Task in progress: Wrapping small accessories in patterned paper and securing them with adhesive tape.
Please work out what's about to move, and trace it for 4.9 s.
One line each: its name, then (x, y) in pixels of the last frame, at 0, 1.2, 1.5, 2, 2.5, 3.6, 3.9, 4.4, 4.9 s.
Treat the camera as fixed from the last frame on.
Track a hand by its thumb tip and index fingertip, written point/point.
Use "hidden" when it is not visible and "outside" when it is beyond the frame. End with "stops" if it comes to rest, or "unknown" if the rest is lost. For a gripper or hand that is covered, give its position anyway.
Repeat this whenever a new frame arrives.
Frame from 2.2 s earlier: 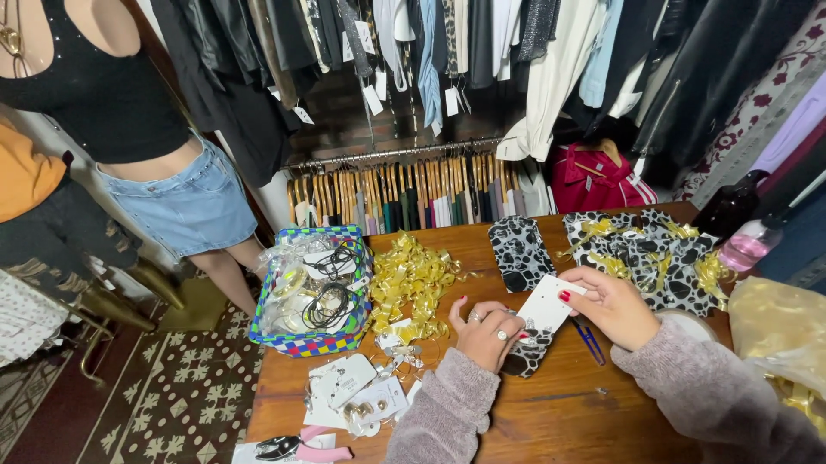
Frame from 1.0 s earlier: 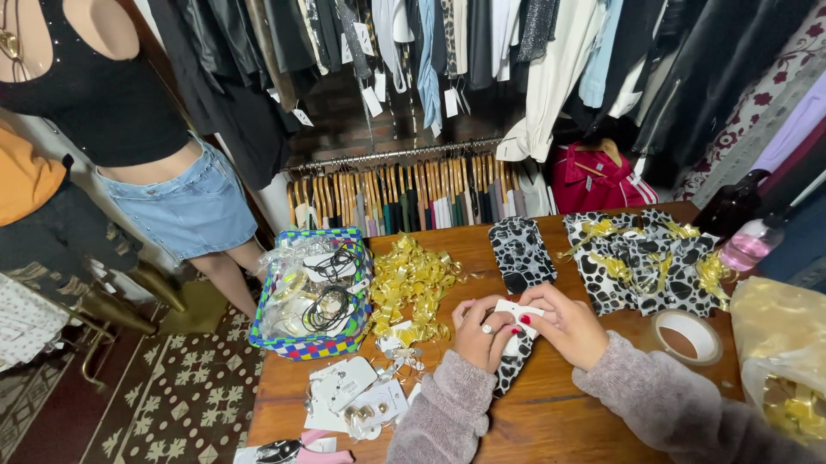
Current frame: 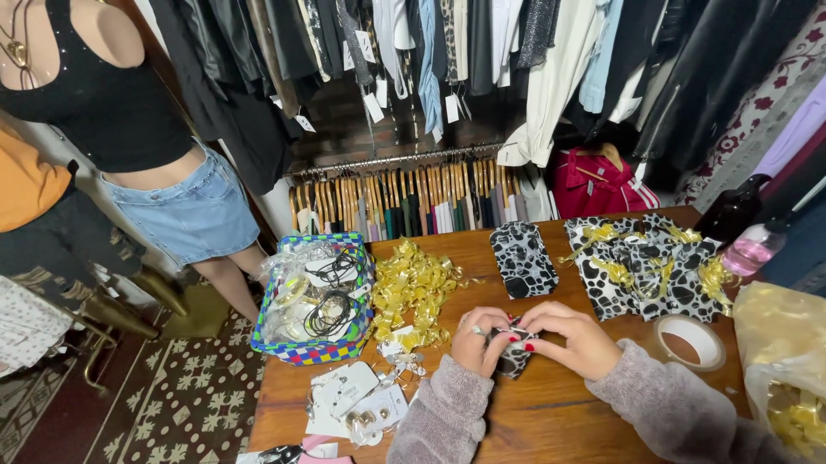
black and white paw-print gift bag: (514, 353) (538, 380) (532, 373) (486, 319) (494, 324) stops
roll of adhesive tape: (688, 344) (678, 351) (669, 341) (587, 371) (556, 403) (538, 426) (548, 432) stops
blue thread snips: (591, 339) (591, 339) (591, 339) (591, 339) (591, 339) (591, 339) (589, 338) (604, 359) (612, 358)
left hand: (509, 328)/(507, 328) (506, 334)/(508, 321) (572, 434)/(576, 418) (526, 342)/(528, 332) (538, 381)/(533, 387) (529, 387)/(548, 389) (532, 386)/(554, 384) (530, 382)/(550, 383) (537, 385)/(549, 372)
right hand: (526, 345)/(520, 336) (673, 374)/(676, 374) (673, 356)/(680, 352) (600, 373)/(585, 357) (554, 409)/(541, 389) (539, 447)/(543, 433) (579, 362)/(594, 339) (589, 347)/(590, 376) (557, 384)/(584, 383)

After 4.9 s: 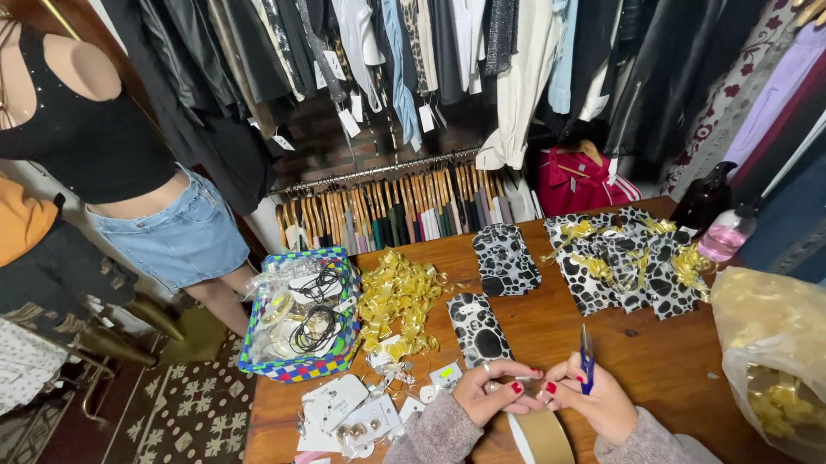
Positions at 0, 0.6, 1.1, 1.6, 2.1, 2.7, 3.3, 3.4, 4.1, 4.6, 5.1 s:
blue thread snips: (586, 360) (595, 362) (607, 363) (592, 397) (573, 388) (566, 383) (582, 367) (591, 355) (586, 368) (598, 370) (582, 356)
left hand: (525, 389)/(536, 375) (527, 385)/(541, 382) (542, 390)/(547, 378) (543, 391)/(551, 380) (541, 392)/(545, 378) (542, 391)/(547, 376) (543, 390)/(547, 375) (543, 390)/(546, 375) (548, 397)/(534, 349) (545, 392)/(528, 345) (541, 394)/(521, 349)
right hand: (548, 386)/(575, 383) (558, 384)/(586, 387) (613, 355)/(602, 391) (591, 396)/(605, 423) (568, 387)/(579, 409) (566, 386)/(580, 406) (584, 371)/(593, 390) (572, 374)/(582, 381) (556, 396)/(585, 390) (562, 402)/(587, 391) (554, 388)/(576, 386)

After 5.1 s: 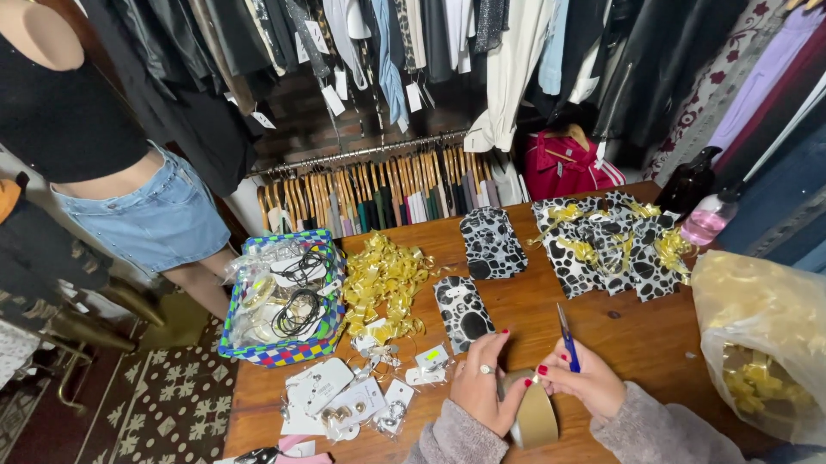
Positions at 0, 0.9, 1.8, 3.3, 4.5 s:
roll of adhesive tape: (530, 411) (587, 332) (652, 325) stops
blue thread snips: (568, 339) (637, 324) (603, 354) (613, 355) (613, 355)
small piece of clear tape: hidden hidden (521, 318) (510, 356) (519, 347)
left hand: (527, 376)/(508, 332) (535, 366)/(514, 324) (483, 336)/(509, 318) (504, 349)/(507, 337) (512, 350)/(509, 335)
right hand: (539, 371)/(561, 369) (608, 351)/(626, 347) (603, 369)/(616, 347) (518, 361)/(516, 355) (527, 339)/(512, 333)

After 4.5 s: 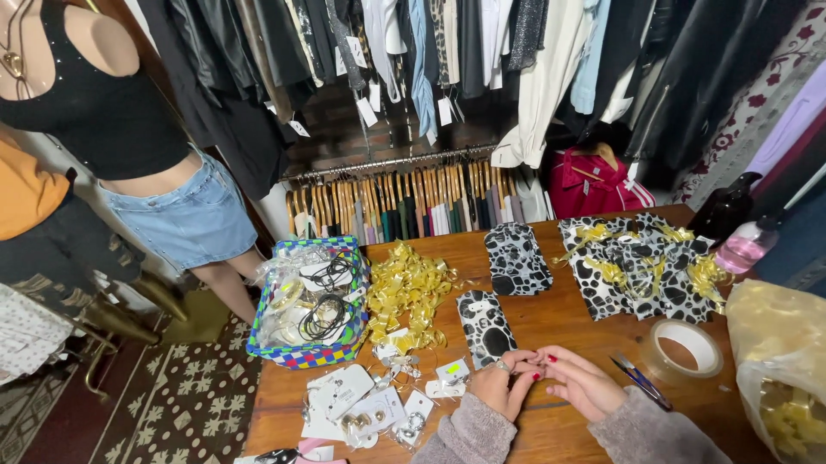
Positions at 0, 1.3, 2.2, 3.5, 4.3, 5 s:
left hand: (535, 370)/(532, 355) (530, 364)/(525, 349) (528, 366)/(521, 339) (537, 379)/(527, 347) (527, 367)/(512, 341) (423, 323)/(428, 319)
right hand: (550, 359)/(534, 352) (549, 367)/(538, 352) (548, 366)/(545, 365) (544, 367)/(539, 350) (537, 374)/(527, 363) (560, 368)/(554, 360)

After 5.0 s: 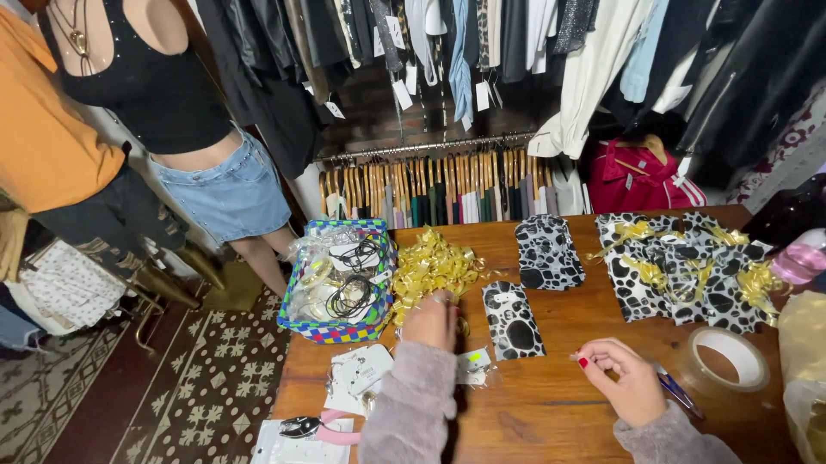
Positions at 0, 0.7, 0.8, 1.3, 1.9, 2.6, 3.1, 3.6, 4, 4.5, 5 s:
small piece of clear tape: (576, 357) (564, 372) (562, 372) (562, 371) (507, 364) (536, 390) (545, 387) (554, 385) hidden hidden hidden
gold curled ribbon bow: hidden hidden (408, 273) (443, 276) (504, 332) (524, 364) (547, 366) (541, 360) (544, 365) (545, 366) (545, 382)
left hand: (446, 308)/(451, 305) (413, 295)/(407, 279) (413, 287)/(407, 273) (439, 284)/(435, 265) (491, 323)/(487, 307) (511, 357)/(507, 353) (536, 365)/(550, 356) (521, 348)/(529, 353) (528, 351)/(537, 360) (526, 354)/(534, 360) (533, 369)/(530, 369)
right hand: (584, 365)/(577, 356) (572, 380)/(565, 371) (570, 379)/(563, 371) (570, 377)/(563, 371) (512, 365)/(510, 364) (545, 387)/(542, 387) (551, 385)/(547, 380) (564, 384)/(557, 386) (557, 359)/(552, 356) (558, 362)/(552, 352) (543, 408)/(541, 375)

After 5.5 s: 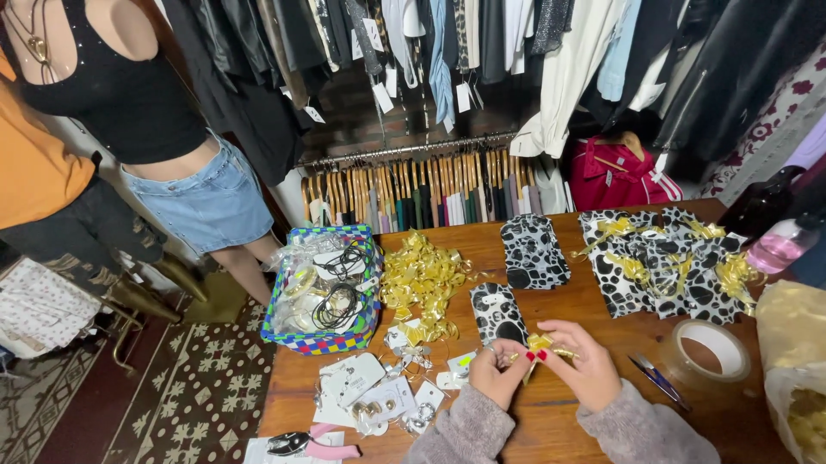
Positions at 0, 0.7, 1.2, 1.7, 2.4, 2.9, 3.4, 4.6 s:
black and white paw-print gift bag: (498, 316) (512, 324) (518, 327) (524, 338) (603, 302) (641, 282) stops
gold curled ribbon bow: (539, 348) (541, 326) (534, 331) (536, 334) (621, 302) (654, 291) stops
black and white paw-print gift bag: (534, 251) (534, 251) (534, 251) (534, 251) (534, 251) (534, 251) (533, 253) (542, 363)
left hand: (529, 357)/(527, 357) (513, 324)/(493, 302) (518, 326)/(518, 317) (529, 331)/(513, 338) (531, 328)/(523, 315) (537, 340)/(538, 326) (540, 343)/(539, 329) (515, 353)/(508, 332)
right hand: (540, 357)/(539, 326) (543, 326)/(539, 316) (535, 328)/(525, 322) (537, 333)/(550, 307) (626, 300)/(623, 285) (568, 292)/(557, 270) (544, 278)/(536, 274) (577, 352)/(583, 316)

